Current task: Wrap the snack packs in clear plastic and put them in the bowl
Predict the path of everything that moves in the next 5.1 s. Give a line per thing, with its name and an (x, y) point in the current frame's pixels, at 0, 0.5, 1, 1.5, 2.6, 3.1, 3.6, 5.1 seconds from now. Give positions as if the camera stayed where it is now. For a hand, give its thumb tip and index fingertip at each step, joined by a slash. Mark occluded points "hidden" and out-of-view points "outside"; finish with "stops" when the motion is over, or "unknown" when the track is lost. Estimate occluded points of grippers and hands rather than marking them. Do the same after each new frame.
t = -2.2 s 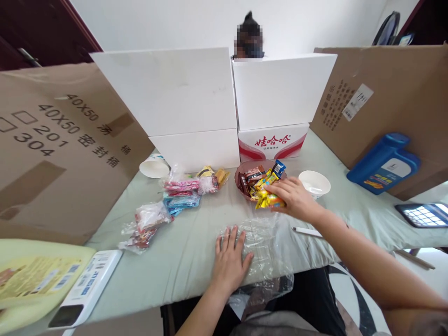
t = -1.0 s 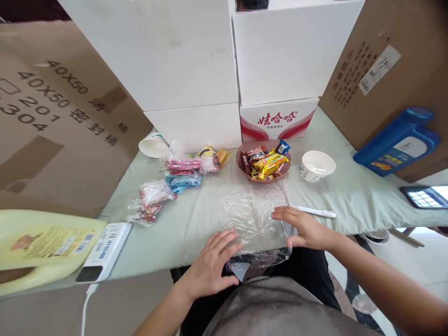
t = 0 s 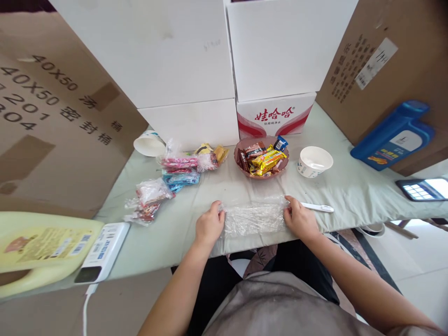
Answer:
clear plastic sheet: (255, 220) (255, 219) (260, 217) (255, 217) (258, 217) (258, 217) (270, 224) (244, 224)
left hand: (221, 212)/(220, 204) (220, 209)/(215, 202) (239, 221)/(243, 207) (250, 223)/(249, 204) (225, 213)/(223, 209) (252, 239)/(249, 215) (267, 236)/(265, 223) (248, 243)/(251, 232)
right hand: (288, 208)/(286, 197) (292, 208)/(289, 205) (293, 212)/(285, 203) (261, 229)/(261, 203) (290, 209)/(290, 201) (271, 245)/(272, 211) (309, 248)/(302, 248) (238, 209)/(236, 203)

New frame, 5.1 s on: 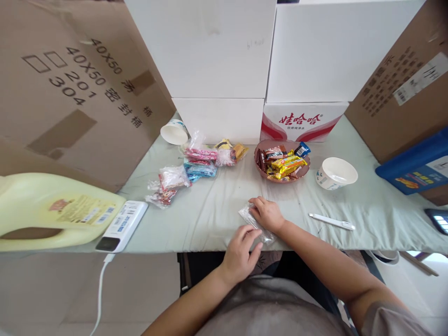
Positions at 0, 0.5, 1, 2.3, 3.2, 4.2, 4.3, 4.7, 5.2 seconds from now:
clear plastic sheet: (255, 224) (261, 224) (265, 233) (269, 222) (329, 173) hidden hidden hidden hidden
pink snack packs: (200, 155) (200, 155) (200, 155) (200, 155) (200, 155) (200, 155) (203, 156) (203, 141) (266, 217)
clear plastic sheet: (198, 150) (198, 150) (198, 150) (198, 150) (198, 150) (198, 150) (198, 147) (200, 140) (263, 217)
left hand: (259, 244)/(264, 233) (253, 222)/(256, 218) (265, 223)/(266, 212) (266, 230)/(267, 229) (258, 230)/(261, 226) (228, 186)/(228, 177) (215, 165)/(208, 150) (207, 150)/(202, 141) (260, 230)/(254, 211)
right hand: (251, 208)/(249, 202) (261, 217)/(258, 204) (274, 251)/(268, 242) (275, 208)/(278, 208) (332, 168)/(330, 168) (297, 226)/(293, 224) (300, 230)/(295, 228) (323, 231)/(319, 221) (290, 221)/(280, 214)

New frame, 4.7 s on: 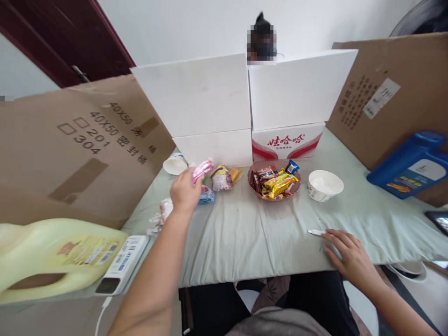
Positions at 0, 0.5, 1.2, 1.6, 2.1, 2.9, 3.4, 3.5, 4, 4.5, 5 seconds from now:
pink snack packs: (201, 171) (265, 239) (264, 240) (264, 240) (262, 239) (253, 238) (272, 148) (268, 158) (273, 162) stops
clear plastic sheet: (199, 170) (264, 239) (254, 240) (258, 252) (259, 260) (265, 258) (257, 262) (256, 261) (251, 252) (258, 251) (255, 242)
left hand: (204, 179)/(199, 172) (259, 254)/(252, 234) (224, 238)/(218, 230) (252, 301)/(252, 293) (258, 253)/(254, 229) (257, 254)/(243, 226) (255, 255)/(251, 234) (255, 255)/(252, 236) (253, 255)/(253, 236) (262, 255)/(258, 229) (233, 236)/(229, 221)
right hand: (325, 249)/(320, 238) (288, 241)/(278, 235) (298, 235)/(295, 222) (299, 280)/(290, 280) (273, 249)/(266, 231) (261, 245)/(252, 229) (277, 157)/(276, 145) (274, 162)/(271, 151) (257, 277)/(257, 262) (270, 246)/(264, 236) (287, 254)/(287, 233)

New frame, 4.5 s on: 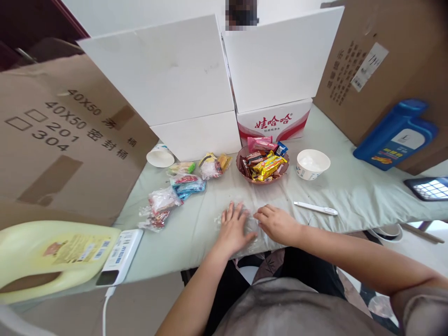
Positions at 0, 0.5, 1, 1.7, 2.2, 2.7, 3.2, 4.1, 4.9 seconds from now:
clear plastic sheet: (251, 231) (248, 224) (242, 232) (246, 232) (254, 221) (252, 220) (258, 219) (255, 228) (249, 226)
left hand: (254, 234)/(249, 211) (226, 220)/(221, 206) (223, 274)/(229, 252) (223, 250)/(227, 252) (223, 234)/(220, 237) (221, 217)/(221, 210) (257, 225)/(258, 212) (221, 248)/(226, 247) (255, 239)/(245, 216)
right hand: (260, 225)/(255, 217) (278, 231)/(278, 212) (282, 252)/(270, 244) (280, 233)/(278, 239) (289, 212)/(289, 215) (280, 206)/(281, 198) (263, 215)/(259, 202) (295, 239)/(288, 238) (255, 247)/(250, 220)

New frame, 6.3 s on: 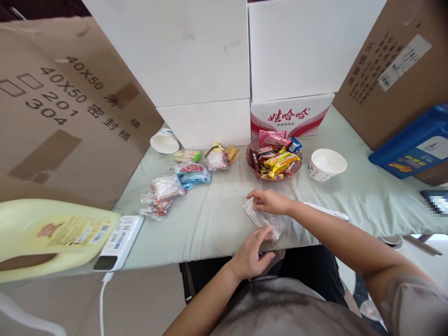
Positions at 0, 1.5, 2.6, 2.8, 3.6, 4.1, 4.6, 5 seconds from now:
clear plastic sheet: (264, 219) (268, 226) (261, 212) (255, 211) (320, 164) hidden hidden hidden
red-brown snack pack: (218, 161) (218, 161) (218, 161) (218, 161) (218, 161) (218, 161) (221, 167) (227, 166)
clear plastic sheet: (217, 159) (217, 159) (217, 159) (217, 159) (217, 159) (217, 159) (221, 165) (226, 164)
white utility knife: (328, 211) (328, 211) (328, 211) (328, 211) (328, 211) (320, 210) stops
left hand: (271, 254)/(271, 227) (259, 227)/(262, 222) (255, 220)/(253, 210) (254, 220)/(253, 210) (252, 221)/(254, 212) (224, 181)/(226, 168) (226, 176)/(226, 169) (227, 169)/(226, 164)
right hand: (255, 208)/(246, 199) (281, 242)/(274, 240) (271, 196)/(268, 195) (259, 221)/(255, 219) (303, 168)/(311, 166) (308, 211)/(306, 204) (322, 215)/(314, 207) (321, 214)/(314, 207)

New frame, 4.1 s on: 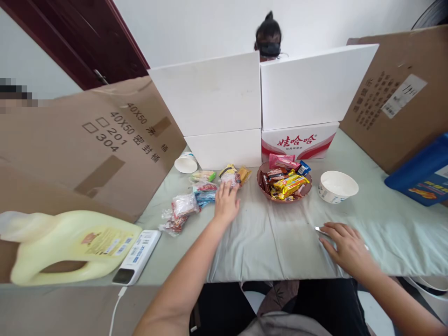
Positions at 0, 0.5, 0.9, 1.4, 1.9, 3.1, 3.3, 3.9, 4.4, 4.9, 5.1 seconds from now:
red-brown snack pack: (230, 180) (235, 187) (240, 187) (273, 241) (275, 240) (267, 241) (266, 241) (258, 245) (272, 201) (276, 181) (276, 181)
clear plastic sheet: (229, 178) (234, 185) (239, 185) (272, 238) (274, 238) (268, 233) (267, 234) (266, 261) (271, 251) (268, 253) (263, 250)
white utility knife: (335, 236) (331, 236) (332, 236) (298, 238) (321, 231) (341, 238) stops
left hand: (237, 201)/(239, 188) (238, 196)/(238, 189) (239, 189)/(239, 184) (267, 231)/(270, 232) (278, 260)/(274, 230) (257, 242)/(256, 229) (250, 244)/(253, 240) (253, 242)/(258, 236) (258, 250)/(254, 234) (257, 250)/(255, 236) (252, 249)/(248, 234)
right hand: (322, 237)/(320, 229) (337, 242)/(328, 232) (337, 241)/(328, 232) (307, 243)/(292, 233) (322, 234)/(312, 228) (282, 246)/(282, 228) (293, 246)/(290, 245) (263, 253)/(258, 243) (284, 207)/(276, 190) (266, 215)/(263, 209) (272, 266)/(269, 250)

